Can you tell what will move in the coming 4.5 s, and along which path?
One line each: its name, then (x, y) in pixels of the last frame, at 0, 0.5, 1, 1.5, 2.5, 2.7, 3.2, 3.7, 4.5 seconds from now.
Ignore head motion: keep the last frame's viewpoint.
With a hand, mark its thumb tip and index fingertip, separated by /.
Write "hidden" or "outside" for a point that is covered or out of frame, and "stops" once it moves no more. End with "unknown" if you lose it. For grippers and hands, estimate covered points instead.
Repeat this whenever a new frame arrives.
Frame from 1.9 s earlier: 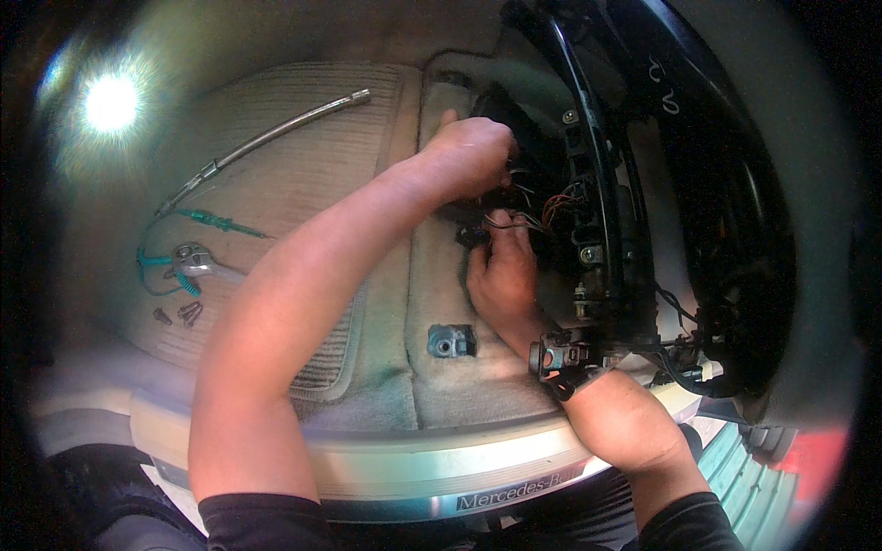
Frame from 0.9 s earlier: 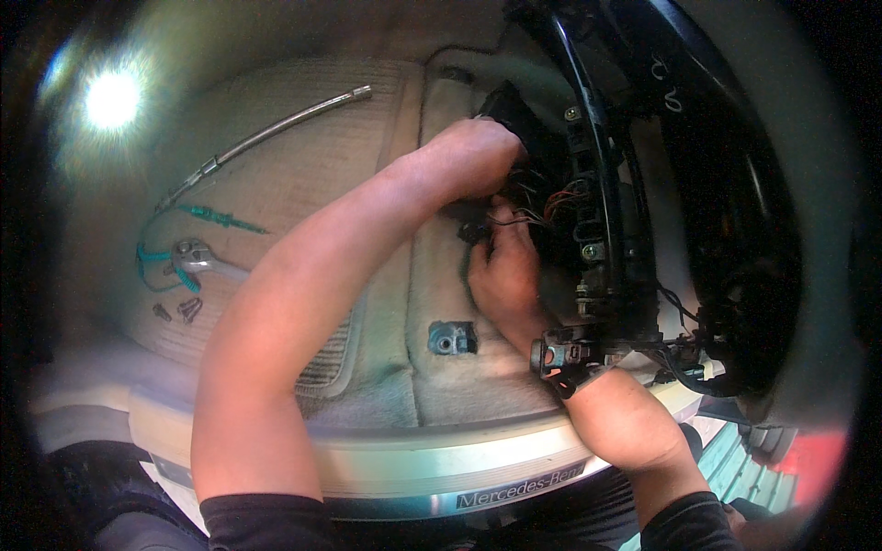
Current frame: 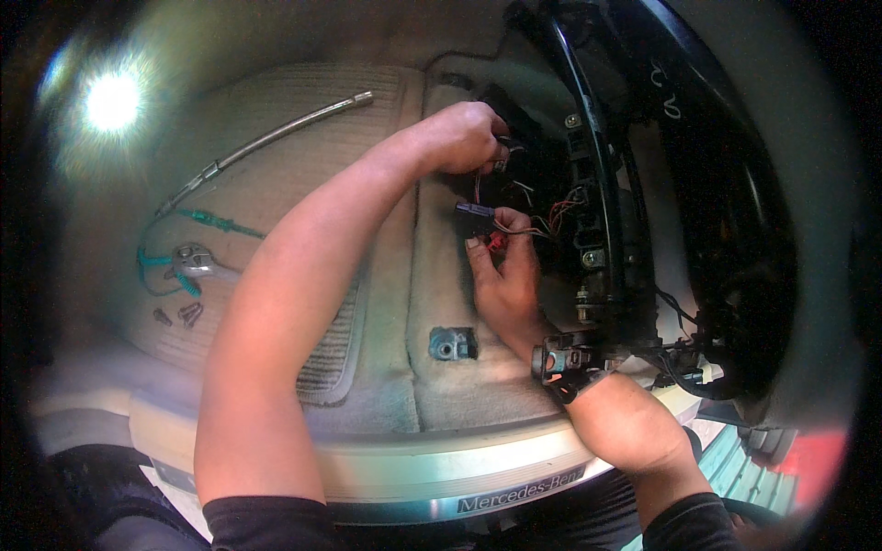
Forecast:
black control module box: (507, 120) (502, 136) (504, 147) (505, 147) (511, 140) (511, 139) (510, 138) (502, 135) (475, 118)
wiring harness with red and black connectors: (488, 227) (480, 242) (476, 248) (472, 249) (473, 249) (472, 247) (482, 255) (479, 250) (485, 232)
left hand: (502, 154)/(497, 148) (479, 169)/(483, 172) (481, 161)/(472, 167) (484, 160)/(475, 165) (502, 203)/(506, 170) (503, 191)/(507, 161) (507, 201)/(512, 192) (494, 200)/(497, 184) (476, 193)/(478, 169)
right hand: (475, 242)/(490, 215) (477, 267)/(475, 241) (475, 266)/(474, 244) (473, 267)/(470, 240) (473, 260)/(478, 249) (473, 261)/(477, 251) (476, 257)/(476, 239) (480, 257)/(481, 241) (489, 246)/(490, 212)

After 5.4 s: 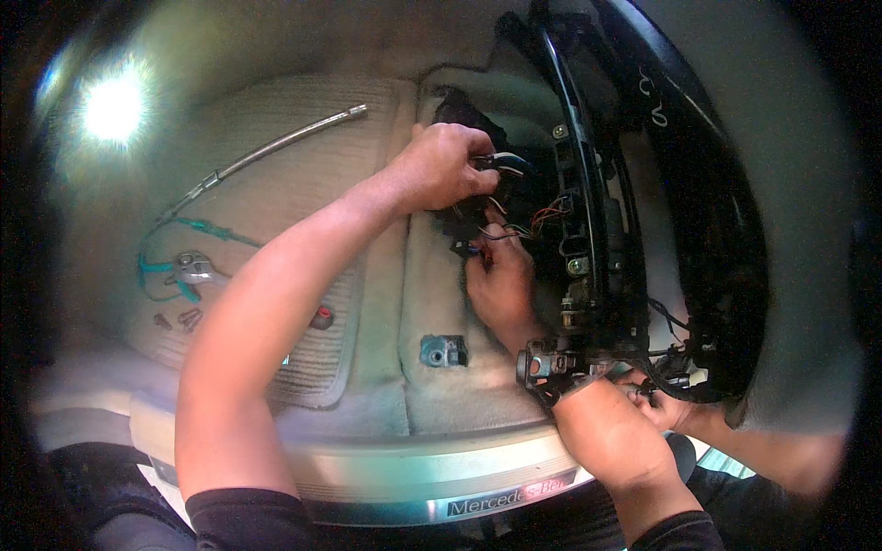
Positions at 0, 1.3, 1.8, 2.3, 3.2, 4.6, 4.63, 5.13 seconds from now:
black control module box: (471, 131) (478, 129) (474, 131) (475, 128) (470, 131) (487, 129) (481, 139) (460, 156)
wiring harness with red and black connectors: (474, 241) (508, 231) (501, 213) (498, 215) (497, 208) (490, 212) (494, 214) (497, 232)
left hand: (493, 175)/(485, 156) (475, 200)/(495, 165) (472, 180)/(490, 167) (473, 187)/(488, 178) (471, 189)/(460, 151) (459, 181)/(429, 152) (455, 178)/(425, 150) (434, 228)/(408, 213)
right hand: (478, 255)/(477, 231) (504, 229)/(518, 212) (499, 203)/(499, 198) (500, 204)/(501, 205) (481, 200)/(491, 200) (483, 203)/(482, 206) (484, 204)/(484, 209) (507, 211)/(498, 210)

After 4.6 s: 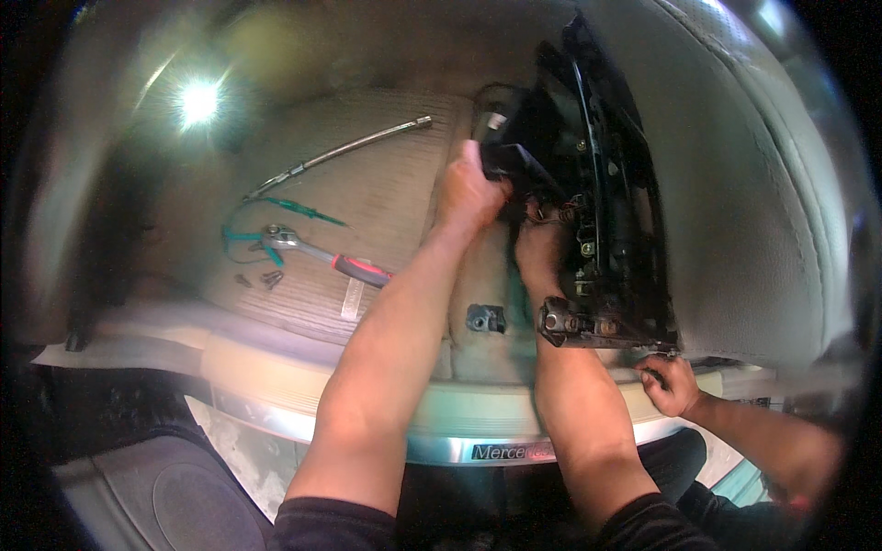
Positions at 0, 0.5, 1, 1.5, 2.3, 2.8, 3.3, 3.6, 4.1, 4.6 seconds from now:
black control module box: (524, 149) (508, 163) (470, 178) (469, 182) (479, 159) (486, 145) (478, 147) (484, 143) (472, 140) (486, 160)
wiring harness with red and black connectors: (535, 212) (536, 226) (536, 224) (533, 219) (524, 232) (525, 227) (522, 235) (513, 230) stops
left hand: (503, 180)/(479, 156) (485, 221)/(464, 209) (477, 159)/(462, 159) (466, 179)/(453, 172) (465, 160)/(457, 154) (481, 163)/(476, 145) (470, 164)/(466, 148) (474, 151)/(472, 132) (539, 180)/(549, 167) (482, 127)/(475, 125)
right hand: (527, 202)/(527, 208) (545, 209)/(538, 209) (541, 229)/(541, 215) (532, 212)/(533, 203) (509, 224)/(524, 212) (519, 221)/(529, 206) (508, 258)/(533, 230) (506, 258)/(524, 224) (500, 263)/(522, 234) (508, 262)/(525, 232)

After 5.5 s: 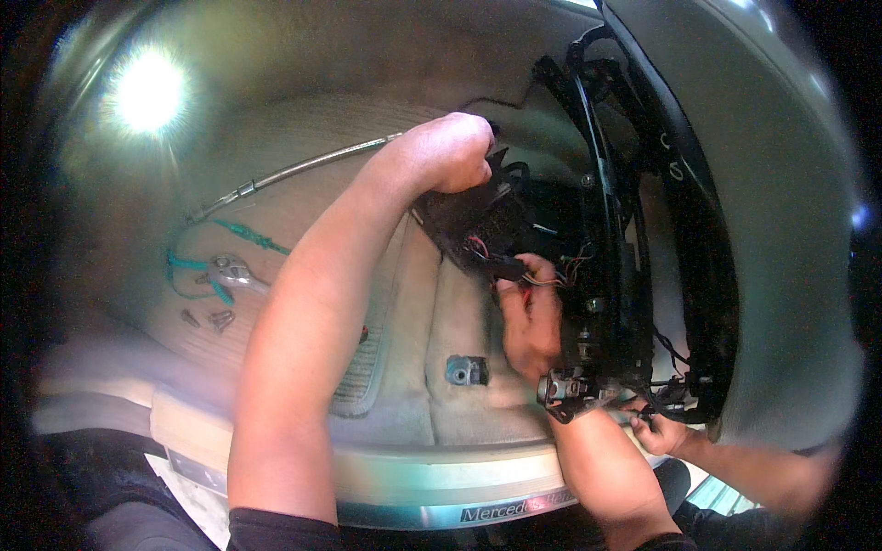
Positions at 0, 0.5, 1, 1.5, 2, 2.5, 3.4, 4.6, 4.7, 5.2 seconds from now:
black control module box: (473, 207) (508, 182) (513, 188) (489, 197) (476, 197) (454, 162) stops
wiring harness with red and black connectors: (511, 273) (492, 263) (489, 263) (515, 263) (527, 275) (527, 280) (521, 304) (521, 278) (528, 282) (497, 293)
left hand: (479, 171)/(474, 156) (493, 149)/(488, 139) (501, 159)/(499, 145) (494, 161)/(491, 143) (503, 164)/(511, 141) (538, 246)/(529, 235) (517, 266)/(522, 256) (533, 183)/(543, 172) (533, 184)/(538, 173) (520, 191)/(524, 183)
right hand: (506, 285)/(516, 262) (488, 281)/(504, 244) (488, 283)/(501, 247) (528, 265)/(525, 243) (543, 266)/(540, 235) (507, 294)/(567, 227) (475, 346)/(539, 265) (504, 289)/(514, 265) (513, 292)/(514, 267) (478, 311)/(492, 291)

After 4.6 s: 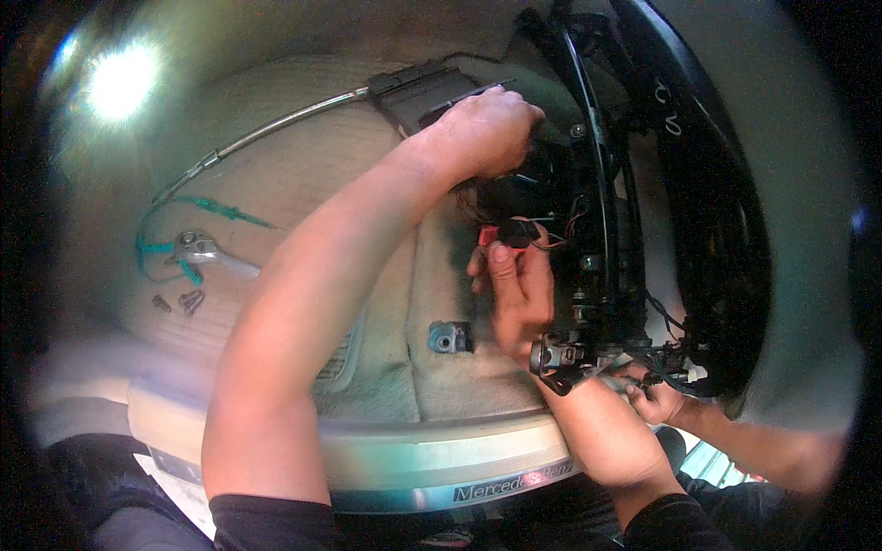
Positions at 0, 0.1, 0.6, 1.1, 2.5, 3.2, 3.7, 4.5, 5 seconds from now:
wiring harness with red and black connectors: (509, 234) (516, 237) (482, 251) (499, 241) (493, 253) (473, 236) (473, 230) stops
left hand: (518, 135)/(528, 124) (517, 136)/(523, 125) (504, 144)/(508, 137) (503, 149)/(510, 144) (510, 157)/(519, 153) (513, 169)/(514, 168) (526, 150)/(525, 137) (525, 175)/(504, 185) (531, 164)/(513, 181)
right hand: (490, 246)/(500, 221) (500, 249)/(500, 222) (463, 271)/(476, 249) (531, 237)/(479, 249) (476, 251)/(493, 222) (464, 246)/(477, 211) (462, 254)/(476, 225) (479, 235)/(493, 205) (473, 245)/(481, 230)

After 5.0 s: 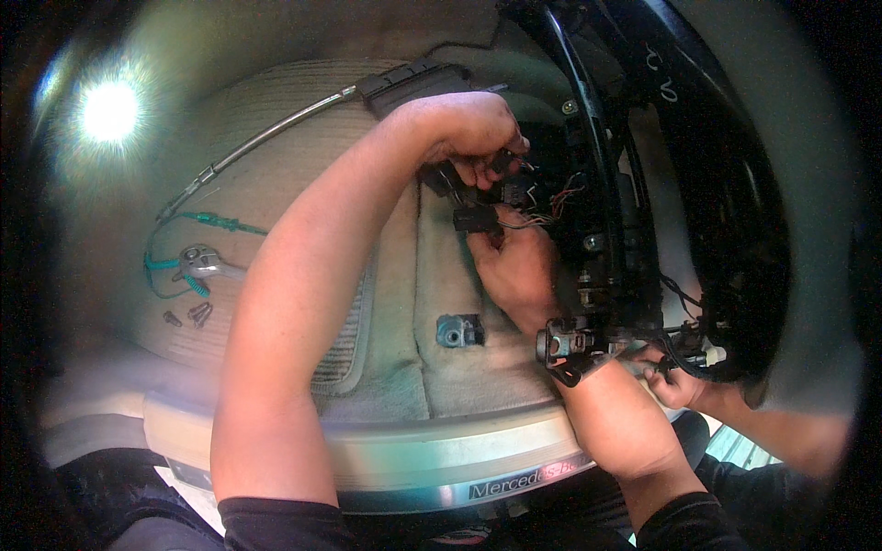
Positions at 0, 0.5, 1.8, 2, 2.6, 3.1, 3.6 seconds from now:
wiring harness with red and black connectors: (481, 220) (492, 223) (530, 244) (537, 257) (505, 236) (505, 251) (537, 237)
left hand: (526, 147)/(510, 166) (504, 182)/(507, 179) (561, 193)/(569, 183) (565, 203)/(574, 193) (558, 166)/(551, 160) (555, 198)/(561, 193) (571, 167)/(557, 168)
right hand: (475, 234)/(482, 218) (481, 230)/(490, 205) (495, 276)/(516, 230) (491, 279)/(512, 234) (483, 276)/(492, 253) (477, 280)/(505, 221) (516, 251)/(557, 198)

